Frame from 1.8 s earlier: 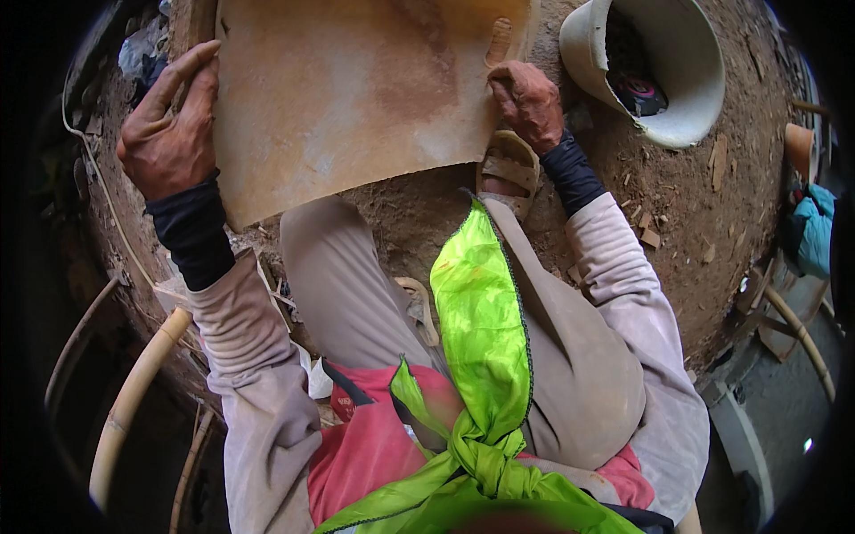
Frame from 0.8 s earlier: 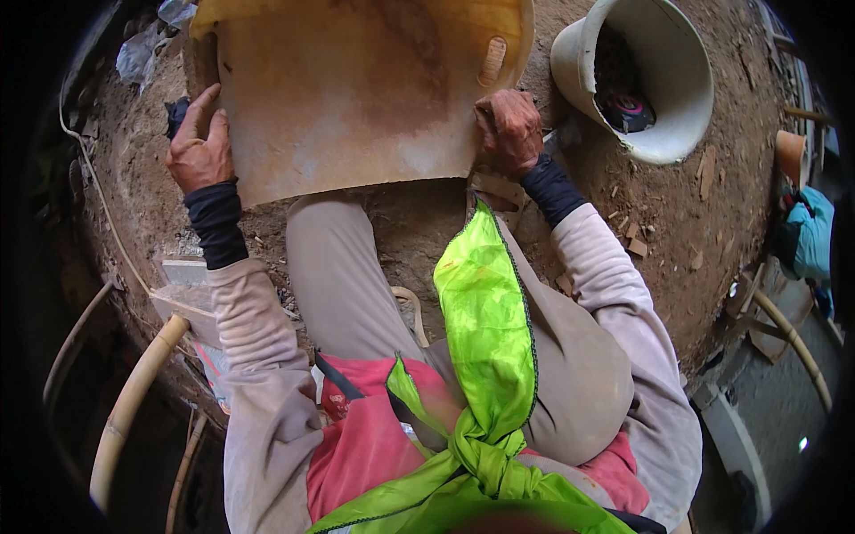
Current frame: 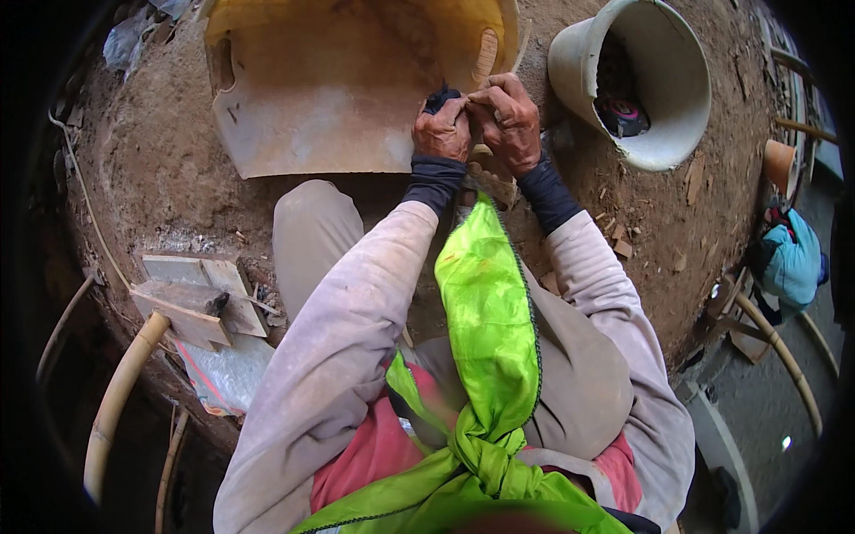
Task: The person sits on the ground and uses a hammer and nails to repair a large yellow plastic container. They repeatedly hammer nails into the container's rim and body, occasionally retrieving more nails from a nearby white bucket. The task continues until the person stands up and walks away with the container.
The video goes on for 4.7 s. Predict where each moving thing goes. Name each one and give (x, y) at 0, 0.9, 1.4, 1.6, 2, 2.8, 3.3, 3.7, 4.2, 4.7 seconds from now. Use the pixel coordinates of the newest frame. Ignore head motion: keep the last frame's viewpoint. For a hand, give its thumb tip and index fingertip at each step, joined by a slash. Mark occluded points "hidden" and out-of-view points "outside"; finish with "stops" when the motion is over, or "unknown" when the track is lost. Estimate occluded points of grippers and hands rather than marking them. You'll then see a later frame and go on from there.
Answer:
large yellow plastic container: (358, 69) (358, 78) (362, 81) (364, 79) (357, 75) (357, 85) (355, 98) (357, 107) (362, 102) (362, 96)
wooden-handled hatchet hammer: hidden (545, 143) (514, 142) (513, 118) (516, 114) (528, 119) (519, 155) (522, 136) (554, 140) (511, 134)
left hand: (468, 110)/(468, 101) (473, 110)/(469, 104) (471, 114)/(470, 110) (470, 111)/(471, 107) (468, 110)/(468, 103) (211, 110)/(170, 75) (201, 112)/(158, 56) (202, 108)/(162, 52) (205, 97)/(167, 38) (205, 95)/(168, 37)
right hand: (475, 109)/(477, 97) (548, 193)/(557, 155) (531, 166)/(524, 132) (527, 164)/(523, 126) (534, 157)/(530, 126) (534, 160)/(534, 127) (524, 178)/(532, 144) (528, 174)/(528, 138) (534, 169)/(545, 141) (528, 165)/(531, 141)

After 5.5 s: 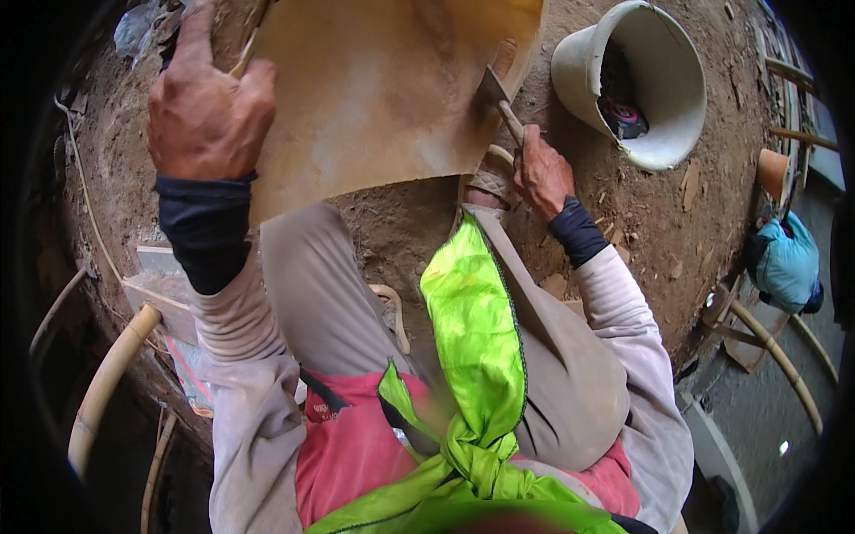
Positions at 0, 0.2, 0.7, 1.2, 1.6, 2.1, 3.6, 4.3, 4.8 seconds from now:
large yellow plastic container: (390, 77) (391, 84) (400, 81) (396, 74) (408, 75) (404, 75) (358, 50) (355, 67) (339, 76)
wooden-handled hatchet hammer: (509, 116) (520, 115) (539, 151) (511, 122) (514, 133) (491, 155) (549, 211) (548, 222) (548, 222)
left hand: (242, 54)/outside (246, 66)/(215, 3) (258, 56)/outside (246, 43)/outside (270, 50)/outside (248, 30)/outside (204, 70)/(179, 36) (209, 107)/(184, 85) (211, 128)/(188, 107)
right hand: (524, 154)/(528, 134) (520, 161)/(528, 142) (527, 171)/(533, 144) (529, 166)/(532, 140) (526, 178)/(529, 149) (522, 167)/(520, 148) (541, 233)/(554, 229) (602, 71)/(601, 67) (588, 64)/(591, 66)

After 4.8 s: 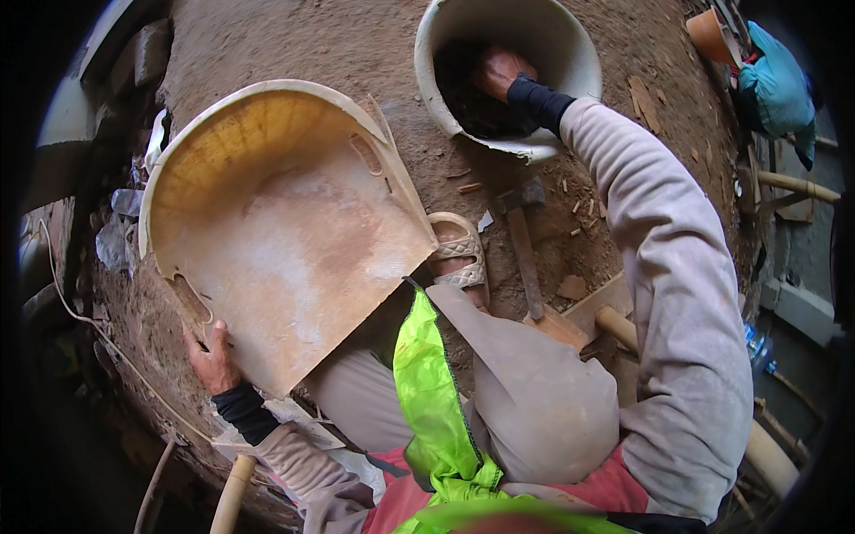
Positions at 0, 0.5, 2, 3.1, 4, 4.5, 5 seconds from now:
left hand: (216, 321)/(193, 308) (224, 324)/(199, 313) (232, 333)/(214, 328) (233, 324)/(216, 317) stops
right hand: (480, 71)/(484, 70) (499, 96)/(506, 97) (483, 50)/(483, 51) (495, 69)/(489, 65) (511, 53)/(507, 59) (531, 90)/(523, 88) (501, 52)/(491, 45)

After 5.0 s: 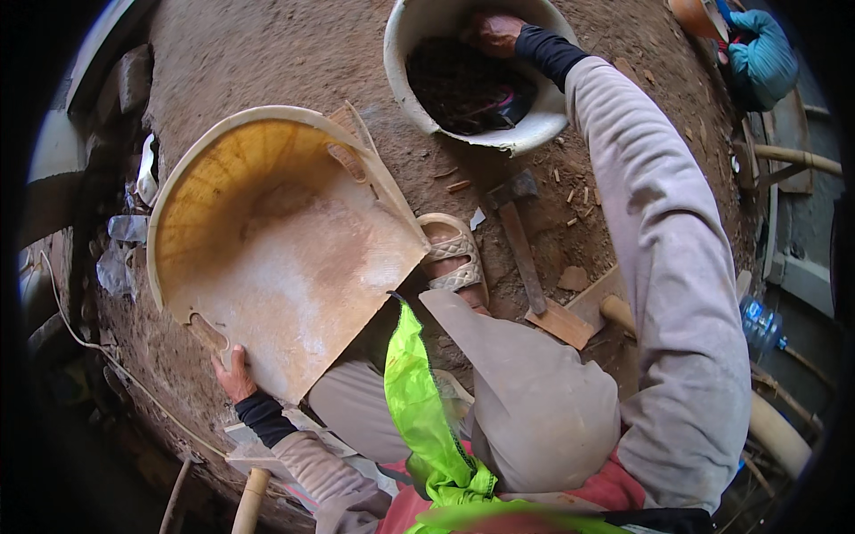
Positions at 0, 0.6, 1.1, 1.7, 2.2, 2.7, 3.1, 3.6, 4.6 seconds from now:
small metal nail: hidden hidden hidden (329, 210) (310, 178) (302, 140) (313, 127) (317, 137) (321, 142)
left hand: (233, 346)/(218, 341) (236, 342)/(217, 338) (255, 315)/(238, 296) (326, 218)/(330, 212) (313, 181)/(314, 180) (299, 140)/(296, 140) (313, 129)/(310, 128) (315, 139)/(309, 139) (311, 138)/(306, 139)
right hand: (475, 45)/(464, 39) (453, 41)/(451, 36) (462, 20)/(467, 14) (363, 202)/(357, 170) (358, 164)/(350, 125) (358, 157)/(349, 131) (361, 153)/(353, 132) (342, 136)/(345, 116) (327, 123)/(331, 118)

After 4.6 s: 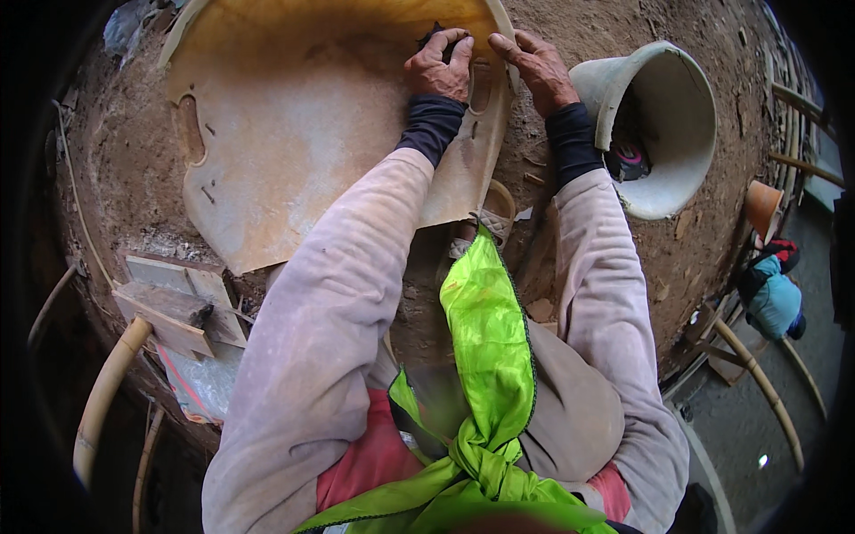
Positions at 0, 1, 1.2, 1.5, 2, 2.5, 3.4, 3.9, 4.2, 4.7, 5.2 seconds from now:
large yellow plastic container: (334, 113) (337, 117) (337, 121) (334, 123) (339, 116) (336, 116) (332, 85) (333, 103) (333, 80) (358, 84) (356, 101)
wooden-handled hatchet hammer: (537, 247) (537, 247) (537, 247) (543, 244) (549, 212) (505, 62) (526, 81) (508, 53) (510, 76) (511, 100) (526, 105)
small metal nail: (473, 48) (483, 45) (482, 45) (481, 46) (491, 43) (489, 45) (486, 49) hidden hidden hidden hidden
left hand: (469, 37)/(461, 32) (478, 45)/(475, 41) (479, 43)/(475, 40) (481, 42)/(475, 35) (489, 48)/(484, 39) (484, 53)/(483, 44) (482, 59)/(481, 50) (485, 56)/(484, 50) (481, 60)/(477, 56) (303, 37)/(248, 16) (207, 110)/(180, 49)
right hand: (495, 40)/(490, 36) (528, 108)/(543, 85) (551, 218)/(572, 199) (520, 268)/(551, 260) (546, 268)/(566, 242) (530, 131)/(540, 107) (518, 148)/(543, 118) (511, 130)/(536, 85) (513, 160)/(530, 128) (508, 165)/(526, 142) (518, 159)/(537, 143)

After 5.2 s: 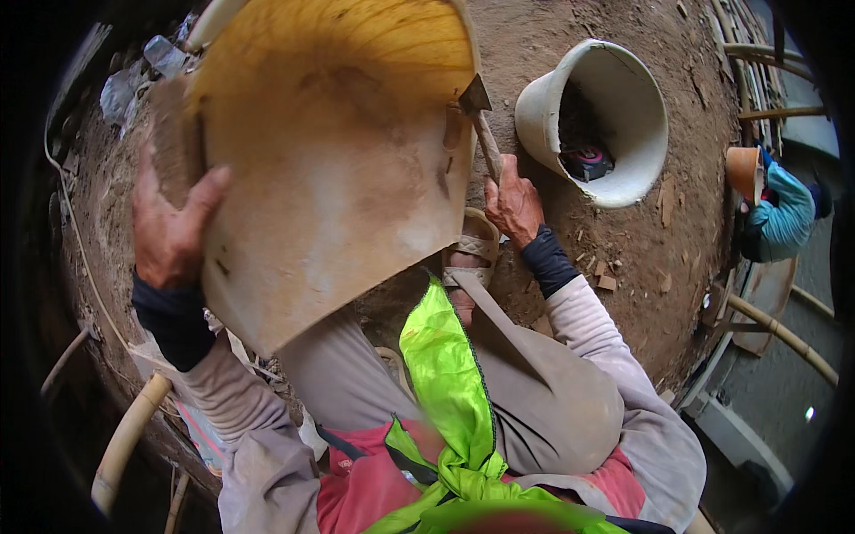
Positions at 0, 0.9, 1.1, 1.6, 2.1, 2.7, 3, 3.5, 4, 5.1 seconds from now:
large yellow plastic container: (334, 154) (359, 165) (359, 182) (367, 190) (367, 190) (357, 200) (328, 215) (355, 236) (352, 227) (293, 144)
wooden-handled hatchet hammer: (485, 133) (474, 124) (500, 104) (524, 107) (500, 114) (485, 114) (476, 110) (465, 107) (460, 103) (519, 231)
left hand: (218, 169)/(187, 120) (273, 115)/(229, 36) (291, 100)/(242, 13) (326, 96)/outside (281, 118)/outside (323, 83)/outside (263, 122)/(201, 7) (326, 168)/(185, 29) (324, 144)/(185, 26) (180, 159)/(170, 151)
right hand: (489, 184)/(502, 165) (489, 179)/(498, 155) (493, 167)/(516, 138) (495, 166)/(524, 138) (484, 169)/(499, 152) (485, 164)/(502, 152) (475, 146)/(495, 136) (468, 151)/(488, 138) (470, 159)/(487, 139) (510, 257)/(520, 245)

